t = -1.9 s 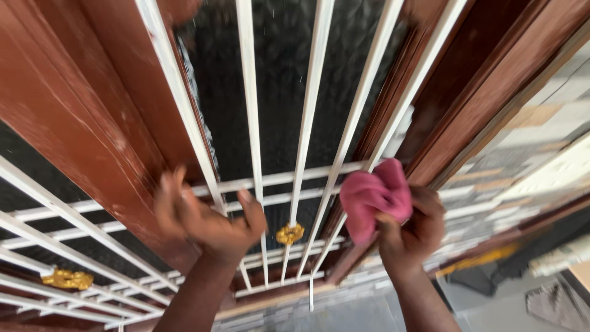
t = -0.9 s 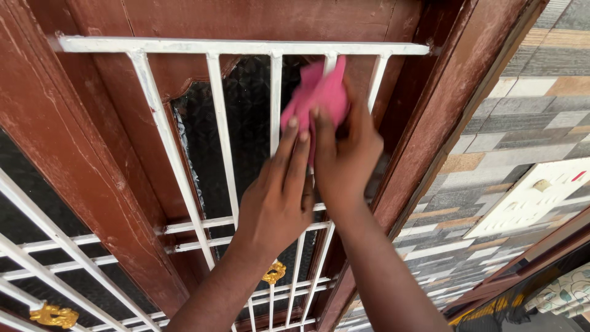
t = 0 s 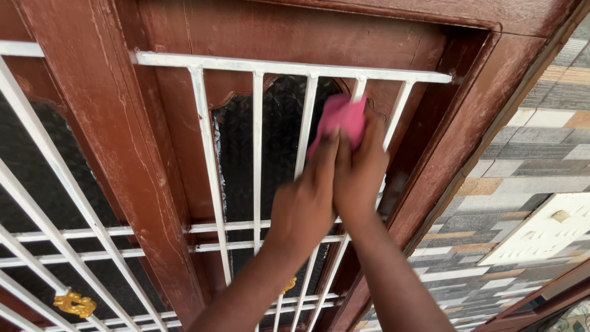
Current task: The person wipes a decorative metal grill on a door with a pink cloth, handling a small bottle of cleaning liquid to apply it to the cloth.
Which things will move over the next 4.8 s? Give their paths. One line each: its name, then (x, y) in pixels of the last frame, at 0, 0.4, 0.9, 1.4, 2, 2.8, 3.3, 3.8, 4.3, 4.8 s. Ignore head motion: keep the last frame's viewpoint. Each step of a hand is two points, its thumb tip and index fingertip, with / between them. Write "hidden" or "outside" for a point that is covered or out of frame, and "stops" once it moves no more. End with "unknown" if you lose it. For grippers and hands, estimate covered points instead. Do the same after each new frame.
pink cloth: (340, 120) (325, 177) (342, 106) (329, 202) (283, 117) (284, 143) (280, 132) (280, 170) (277, 193) (277, 208)
left hand: (326, 184)/(328, 137) (317, 233)/(305, 189) (338, 195)/(320, 129) (309, 250)/(307, 208) (259, 131)/(247, 116) (266, 160)/(266, 139) (262, 140)/(265, 122) (266, 177)/(269, 164) (265, 203)/(266, 189) (264, 221)/(264, 209)
right hand: (340, 133)/(356, 110) (319, 184)/(342, 164) (335, 119)/(359, 100) (325, 210)/(344, 193) (298, 129)/(325, 95) (297, 168)/(306, 141) (293, 151)/(302, 131) (290, 180)/(297, 163) (285, 204)/(297, 189) (283, 217)/(289, 198)

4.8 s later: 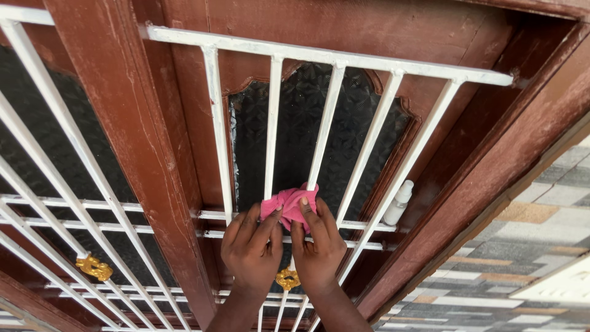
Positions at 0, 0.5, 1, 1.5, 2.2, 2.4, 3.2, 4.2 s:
pink cloth: (289, 207) (294, 211) (294, 220) (364, 141) (360, 121) (358, 120) (329, 95) (324, 117)
left hand: (275, 218)/(276, 207) (274, 224)/(275, 211) (277, 238)/(279, 222) (338, 201)/(354, 162) (290, 153)/(286, 118) (319, 155)/(299, 95) (320, 137)/(303, 78) (347, 184)/(310, 97)
right hand: (296, 217)/(304, 198) (296, 226)/(300, 211) (302, 234)/(309, 222) (380, 159)/(402, 135) (384, 142)/(387, 95) (379, 143)/(378, 101) (371, 171)/(386, 150) (319, 151)/(348, 105)

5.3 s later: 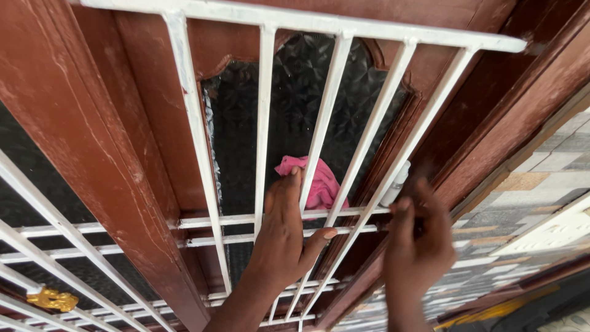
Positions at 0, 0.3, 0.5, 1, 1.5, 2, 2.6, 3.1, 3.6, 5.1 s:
pink cloth: (313, 183) (314, 184) (313, 185) (314, 186) (313, 191) (308, 188) (286, 177) (312, 191) stops
small white spray bottle: (395, 185) (397, 183) (401, 192) (404, 205) (374, 187) (367, 158) (312, 178) (411, 175) (395, 199) (404, 204)
left hand: (336, 231)/(295, 171) (343, 233)/(294, 176) (343, 232)/(295, 176) (335, 226)/(293, 176) (310, 216)/(294, 178) (310, 219)/(303, 184) (310, 220)/(302, 190) (309, 219)/(301, 185) stops
right hand: (409, 199)/(416, 188) (391, 191)/(412, 166) (386, 194)/(416, 179) (386, 202)/(418, 197) (357, 189)/(384, 158) (346, 147)/(370, 125) (296, 167)/(311, 139) (398, 162)/(429, 142) (381, 177)/(405, 166) (390, 209)/(420, 194)

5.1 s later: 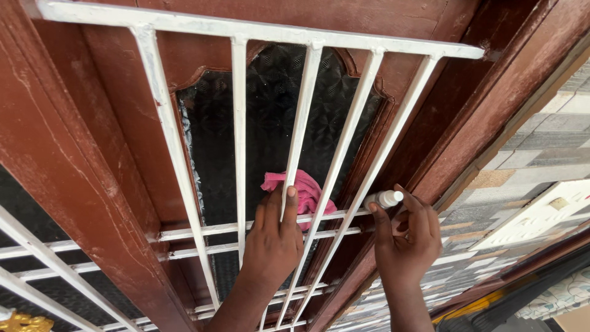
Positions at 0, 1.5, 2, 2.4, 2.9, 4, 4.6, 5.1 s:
pink cloth: (300, 193) (302, 196) (284, 188) (323, 176) (283, 103) (266, 185) (232, 127) (206, 126)
left hand: (292, 218)/(286, 187) (295, 219)/(285, 192) (305, 230)/(272, 183) (287, 212)/(271, 163) (261, 237)/(242, 185) (310, 248)/(257, 196) (299, 153)/(217, 122) (319, 143)/(205, 106)
right hand: (372, 206)/(398, 191) (352, 236)/(353, 228) (301, 249)/(320, 203) (297, 210)/(299, 164) (326, 138)/(306, 57) (314, 247)/(302, 172) (338, 121)/(283, 83) (345, 139)/(274, 104)

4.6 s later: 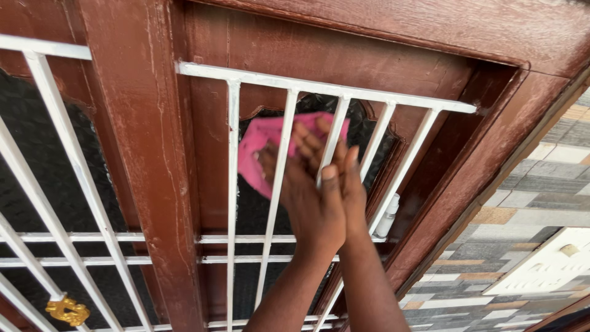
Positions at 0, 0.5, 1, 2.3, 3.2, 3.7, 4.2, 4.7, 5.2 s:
pink cloth: (281, 148) (264, 146) (271, 177) (338, 146) (377, 151) (380, 156) (375, 159) (362, 188) (367, 181)
left hand: (329, 167)/(268, 144) (342, 164)/(262, 132) (315, 177)/(250, 177) (381, 177)/(317, 137) (340, 135)/(353, 141) (331, 131)/(366, 144) (338, 163)/(343, 147) (335, 211)/(324, 186) (336, 218)/(321, 200)
right hand: (358, 148)/(318, 120) (362, 160)/(311, 134) (352, 174)/(299, 161) (414, 208)/(387, 179) (331, 188)/(379, 164) (369, 166)/(399, 142) (342, 172)/(388, 153) (351, 181)/(354, 202) (343, 182)/(355, 195)

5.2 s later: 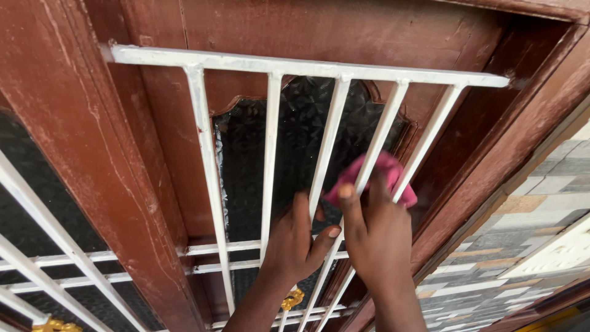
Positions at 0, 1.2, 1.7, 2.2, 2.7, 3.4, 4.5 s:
pink cloth: (373, 179) (382, 194) (388, 181) (371, 175) (374, 178) (353, 178) (329, 193)
left hand: (337, 225)/(319, 199) (328, 218)/(323, 190) (323, 218)/(332, 189) (319, 211)/(336, 189) (341, 214)/(333, 184) (335, 225)/(281, 170) (334, 234)/(277, 178)
right hand: (344, 184)/(359, 194) (340, 209)/(359, 199) (373, 191)/(352, 169) (396, 170)/(343, 175) (374, 210)/(368, 181) (399, 209)/(415, 151) (377, 212)/(373, 163)

